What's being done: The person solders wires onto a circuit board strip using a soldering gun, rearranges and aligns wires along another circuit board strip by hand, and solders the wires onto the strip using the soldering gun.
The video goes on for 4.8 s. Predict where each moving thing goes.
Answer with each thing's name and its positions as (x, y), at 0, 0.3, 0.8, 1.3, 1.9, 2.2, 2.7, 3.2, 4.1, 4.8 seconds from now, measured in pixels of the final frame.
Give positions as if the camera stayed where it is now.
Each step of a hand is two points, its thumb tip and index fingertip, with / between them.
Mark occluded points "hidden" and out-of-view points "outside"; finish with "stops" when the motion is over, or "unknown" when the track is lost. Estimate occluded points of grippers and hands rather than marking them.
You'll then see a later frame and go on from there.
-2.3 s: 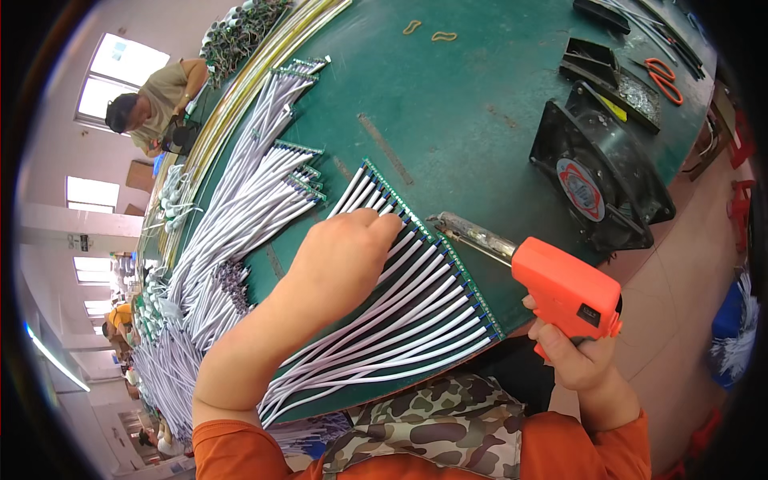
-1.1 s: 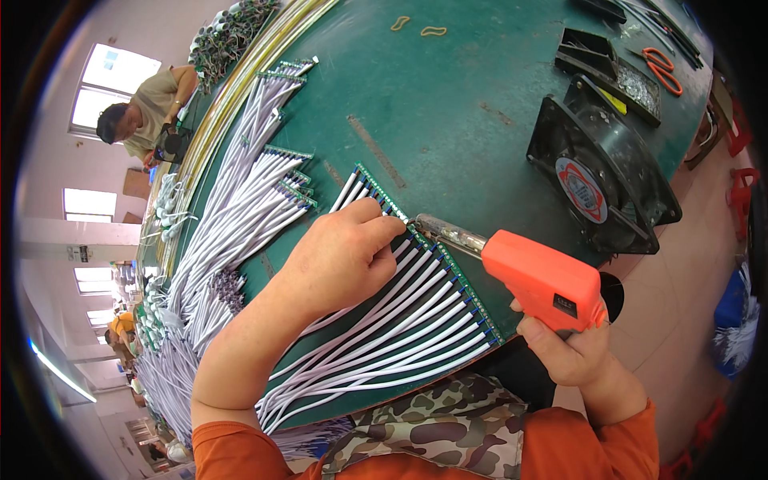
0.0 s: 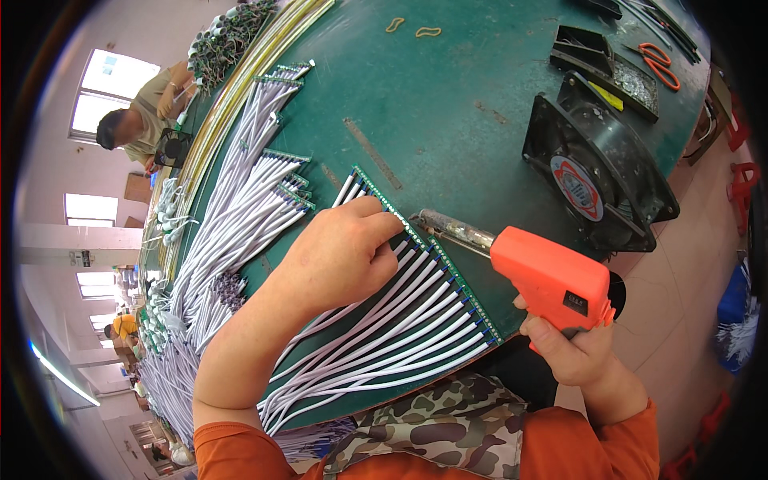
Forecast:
orange soldering gun: (539, 268) (542, 268) (547, 268) (552, 265) (525, 256) (520, 257) (517, 257) (532, 252) (519, 256) (529, 254)
right hand: (533, 319)/(530, 289) (535, 321)/(531, 286) (536, 328)/(535, 280) (541, 322)/(540, 272) (521, 310)/(520, 265) (510, 319)/(518, 275) (506, 320)/(515, 277) (519, 318)/(517, 279) (509, 317)/(517, 277) (524, 309)/(520, 261)

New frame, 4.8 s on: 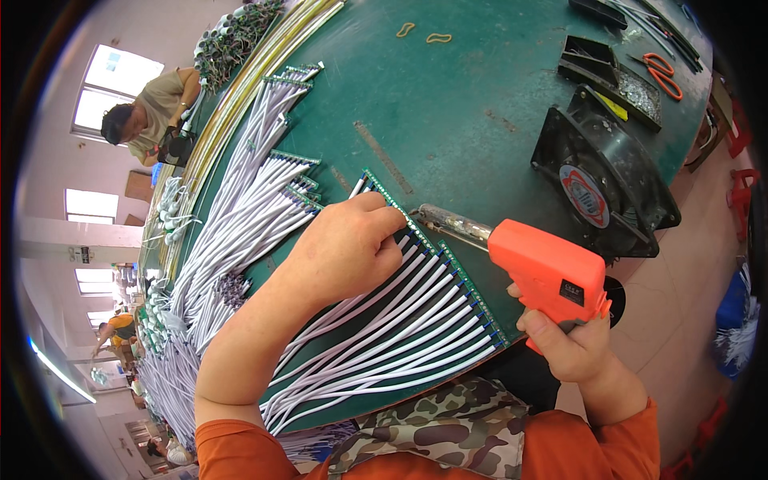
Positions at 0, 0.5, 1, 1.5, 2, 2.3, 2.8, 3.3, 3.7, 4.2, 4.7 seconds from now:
orange soldering gun: (536, 259) (537, 259) (542, 256) (540, 252) (522, 243) (514, 243) (514, 244) (513, 245) (511, 245) (525, 244) (535, 251)
left hand: (384, 242)/(399, 226) (372, 247)/(378, 239) (373, 246)/(383, 223) (374, 237)/(391, 215) (375, 232)/(395, 216) (375, 232)/(394, 216) (377, 231)/(394, 216) (379, 233)/(395, 218) (377, 234)/(393, 219) (377, 234)/(392, 218) (379, 256)/(389, 241)
right hand: (531, 313)/(527, 266) (533, 313)/(531, 263) (536, 314)/(533, 265) (536, 312)/(531, 258) (520, 304)/(517, 269) (511, 301)/(510, 271) (517, 297)/(517, 270) (505, 309)/(509, 250) (505, 310)/(509, 254) (525, 301)/(518, 253) (534, 309)/(528, 258)

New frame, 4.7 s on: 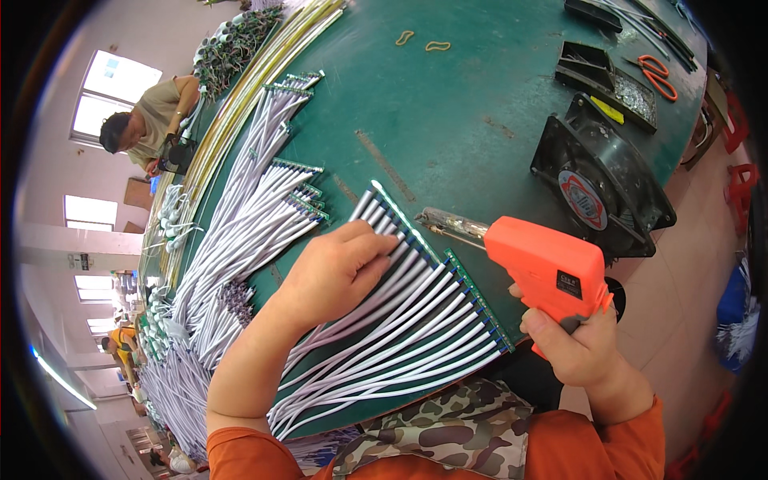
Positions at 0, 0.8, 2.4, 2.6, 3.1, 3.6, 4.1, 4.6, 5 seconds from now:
orange soldering gun: (535, 254) (545, 256) (521, 258) (520, 259) (519, 258) (532, 253) (535, 254) (542, 256) (525, 240)
left hand: (383, 262)/(392, 247) (373, 253)/(385, 237) (381, 247)/(398, 230) (381, 246)/(397, 229) (381, 244)/(396, 229) (381, 244)/(397, 229) (376, 251)/(382, 241) (371, 241)/(384, 222) (379, 237)/(391, 220)
right hand: (535, 311)/(528, 261) (542, 315)/(536, 266) (514, 323)/(521, 279) (513, 321)/(520, 277) (511, 322)/(518, 271) (530, 308)/(526, 270) (534, 311)/(529, 262) (538, 315)/(532, 268) (524, 301)/(517, 243)

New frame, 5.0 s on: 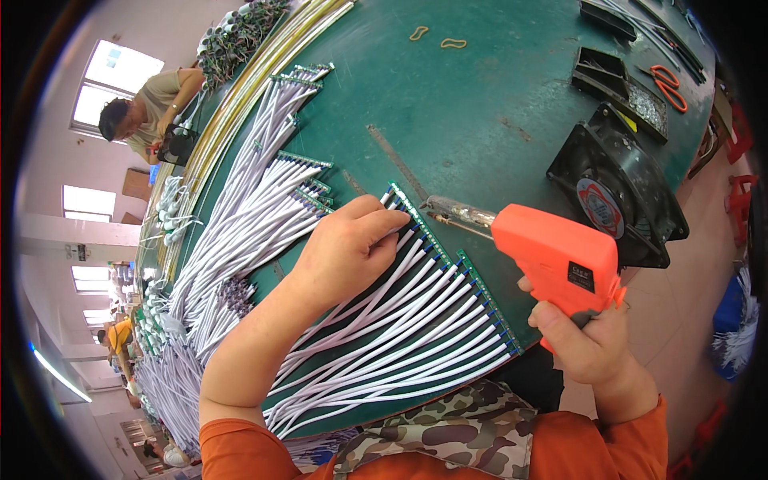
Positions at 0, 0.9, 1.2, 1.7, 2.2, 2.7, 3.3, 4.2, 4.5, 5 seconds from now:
orange soldering gun: (544, 246) (526, 245) (526, 246) (525, 246) (537, 242) (545, 248) (548, 247) (551, 239) (548, 241) (542, 236)
left hand: (390, 236)/(402, 219) (390, 236)/(405, 220) (389, 236)/(404, 221) (387, 234)/(404, 220) (389, 234)/(404, 219) (388, 235)/(403, 219) (386, 236)/(394, 225) (374, 231)/(391, 208) (380, 232)/(397, 208) (388, 224)/(401, 210)
right hand: (541, 307)/(535, 249) (522, 309)/(526, 257) (520, 312)/(524, 262) (520, 310)/(527, 255) (529, 309)/(534, 255) (539, 317)/(539, 251) (548, 306)/(542, 254) (547, 300)/(541, 247) (547, 297)/(534, 258) (544, 295)/(533, 242)

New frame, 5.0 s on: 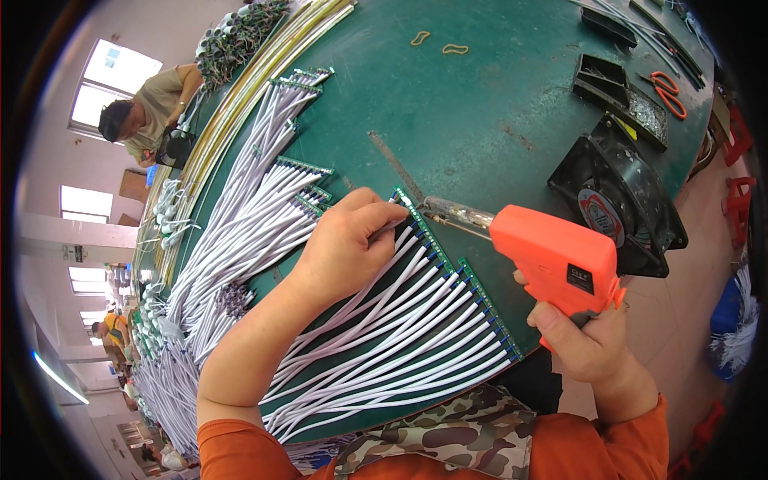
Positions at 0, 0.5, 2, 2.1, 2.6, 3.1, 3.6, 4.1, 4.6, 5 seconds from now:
orange soldering gun: (544, 246) (536, 242) (525, 240) (525, 241) (530, 239) (538, 241) (550, 243) (548, 242) (540, 232) (526, 228)
left hand: (388, 232)/(401, 218) (387, 232)/(406, 216) (389, 227)/(403, 216) (389, 227)/(402, 216) (390, 224)/(404, 215) (391, 227)/(404, 216) (383, 246)/(391, 233) (376, 232)/(385, 215) (384, 222)/(398, 206) (386, 221)/(402, 207)
right hand: (545, 304)/(535, 252) (531, 309)/(530, 240) (523, 303)/(525, 256) (522, 305)/(526, 256) (525, 306)/(530, 255) (530, 308)/(537, 254) (547, 306)/(544, 248) (546, 302)/(540, 252) (537, 293)/(531, 241) (526, 294)/(523, 229)

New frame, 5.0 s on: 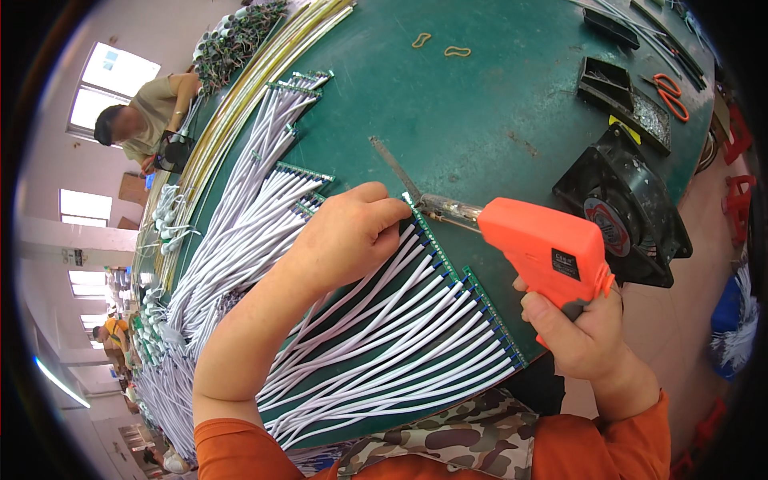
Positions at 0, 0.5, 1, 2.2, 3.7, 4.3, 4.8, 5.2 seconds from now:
orange soldering gun: (532, 236) (525, 234) (523, 235) (538, 238) (544, 238) (538, 230) (522, 217) (519, 219)
left hand: (389, 228)/(405, 214) (389, 226)/(404, 213) (389, 225)/(404, 212) (389, 227)/(402, 214) (388, 217)/(393, 202) (392, 216)/(400, 205) (389, 211)/(399, 203) (391, 210)/(401, 202)
right hand: (531, 302)/(529, 238) (523, 301)/(526, 254) (522, 303)/(525, 249) (535, 306)/(535, 242) (545, 298)/(539, 239) (536, 292)/(532, 237) (523, 276)/(519, 247) (519, 275)/(516, 256)

